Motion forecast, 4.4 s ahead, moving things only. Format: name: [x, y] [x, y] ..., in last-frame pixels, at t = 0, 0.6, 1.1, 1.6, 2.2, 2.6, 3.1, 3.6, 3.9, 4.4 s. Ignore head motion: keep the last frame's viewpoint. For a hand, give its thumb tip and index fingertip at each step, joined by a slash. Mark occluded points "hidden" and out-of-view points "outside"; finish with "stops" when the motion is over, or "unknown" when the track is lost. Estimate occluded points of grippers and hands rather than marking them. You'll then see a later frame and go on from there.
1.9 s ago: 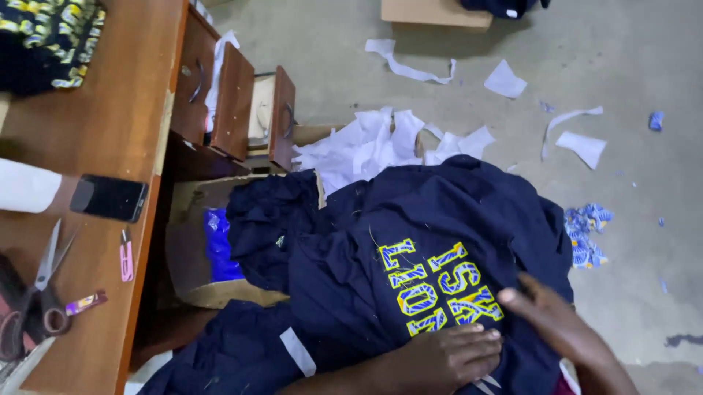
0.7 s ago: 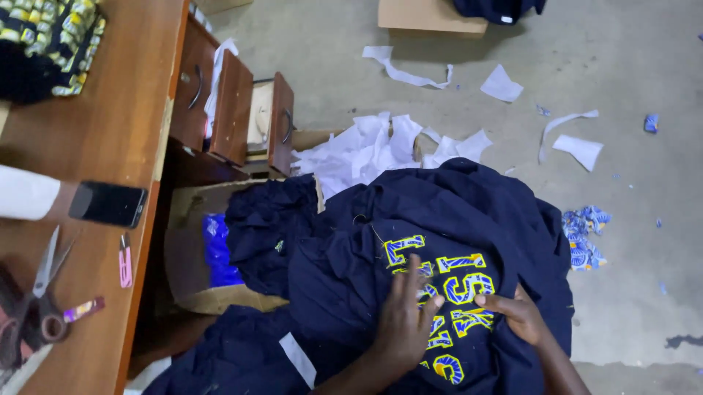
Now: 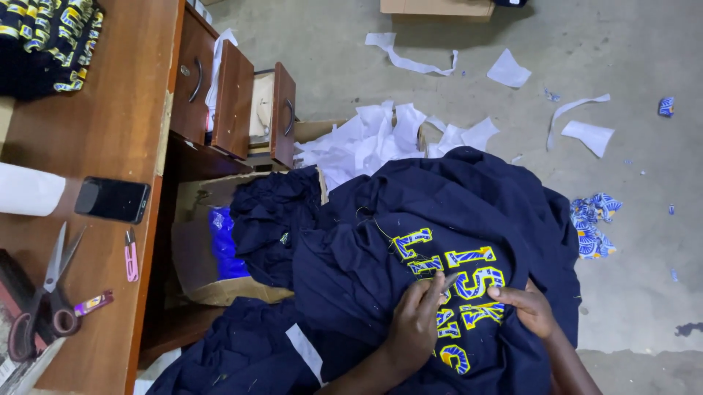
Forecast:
navy garment with yellow ISK LIONS lettering: [437, 258] [435, 261] [440, 262] [443, 260] [444, 253] [439, 247] [420, 262] [448, 257] stops
small metal thread snips: [443, 286] [423, 290] [433, 301] [433, 296] [439, 325] [443, 346] [471, 348] [394, 269] [404, 285] [423, 288]
left hand: [438, 305]/[444, 277] [426, 299]/[429, 272] [427, 313]/[431, 288] [429, 309]/[430, 283] [449, 344]/[440, 297] [452, 354]/[457, 319] [456, 350]/[481, 338] [405, 283]/[395, 252] [406, 298]/[402, 279] [417, 299]/[416, 281]
right hand: [494, 293]/[486, 269] [498, 294]/[488, 284] [506, 290]/[488, 293] [511, 290]/[495, 289] [510, 283]/[513, 300] [508, 274]/[497, 267] [447, 304]/[452, 297] [483, 285]/[473, 275] [487, 288]/[476, 276] [489, 290]/[478, 280]

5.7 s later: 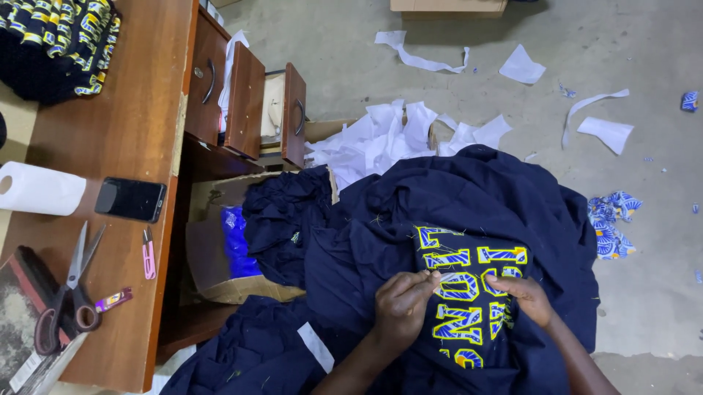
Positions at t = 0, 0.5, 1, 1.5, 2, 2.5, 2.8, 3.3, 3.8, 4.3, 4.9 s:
small metal thread snips: [435, 280] [440, 282] [447, 281] [438, 277] [442, 277] [453, 286] [454, 284] [451, 283] [439, 275] [434, 292] [420, 288]
left hand: [435, 286]/[437, 275] [436, 288]/[439, 277] [442, 289]/[444, 275] [435, 288]/[434, 274] [435, 285]/[439, 272] [445, 294]/[447, 276] [446, 293]/[448, 276] [444, 290]/[447, 277] [436, 285]/[438, 271] [437, 298]/[435, 278] [425, 298]/[419, 279]
right hand: [503, 294]/[490, 284] [500, 291]/[488, 283] [496, 294]/[487, 285] [501, 298]/[492, 292] [502, 303]/[495, 295] [488, 288]/[481, 275] [484, 289]/[476, 273] [482, 291]/[479, 278] [485, 284]/[477, 277] [474, 300]/[468, 286] [482, 295]/[477, 288]

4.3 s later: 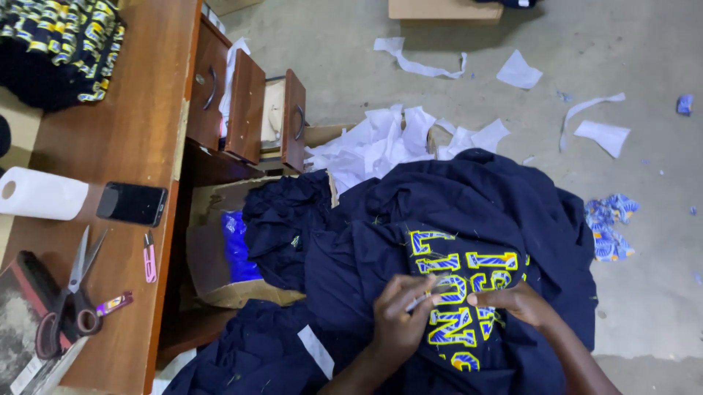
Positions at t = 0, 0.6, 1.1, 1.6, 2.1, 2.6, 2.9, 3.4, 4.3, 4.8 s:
small metal thread snips: [434, 293] [420, 289] [448, 306] [460, 298] [459, 294] [461, 325] [462, 345] [405, 214] hidden hidden
left hand: [436, 300]/[435, 280] [425, 299]/[420, 280] [444, 316]/[443, 301] [452, 308]/[453, 291] [449, 307]/[455, 294] [436, 308]/[442, 299] [457, 307]/[473, 292] [405, 227]/[409, 200] [441, 293]/[450, 271] [399, 257]/[401, 233]
right hand: [475, 303]/[470, 289] [484, 298]/[478, 291] [480, 288]/[472, 277] [476, 281]/[468, 270] [471, 279]/[464, 268] [487, 267]/[477, 263] [484, 270]/[475, 267] [490, 283]/[485, 270] [492, 261]/[500, 257] [492, 271]/[487, 265]

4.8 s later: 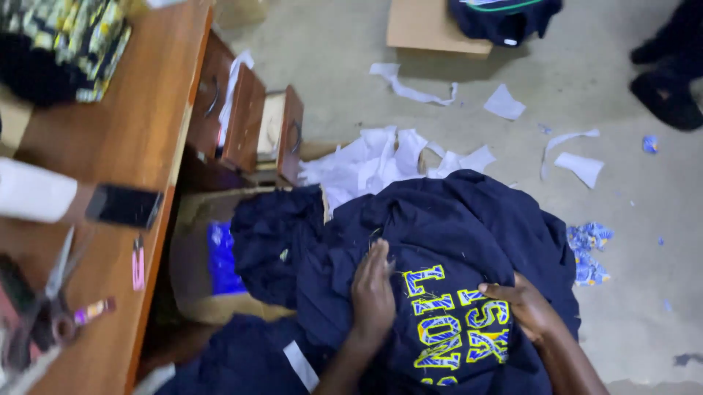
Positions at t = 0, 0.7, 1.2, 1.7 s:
navy garment with yellow ISK LIONS lettering: [446, 287] [454, 272] [436, 276] [442, 282]
small metal thread snips: hidden [342, 282] [430, 302] [438, 306]
left hand: [391, 273]/[393, 249] [360, 291]/[346, 249] [430, 317]/[427, 288] [437, 317]/[436, 288]
right hand: [480, 288]/[475, 282] [512, 277]/[512, 255] [467, 330]/[458, 313] [457, 349]/[450, 337]

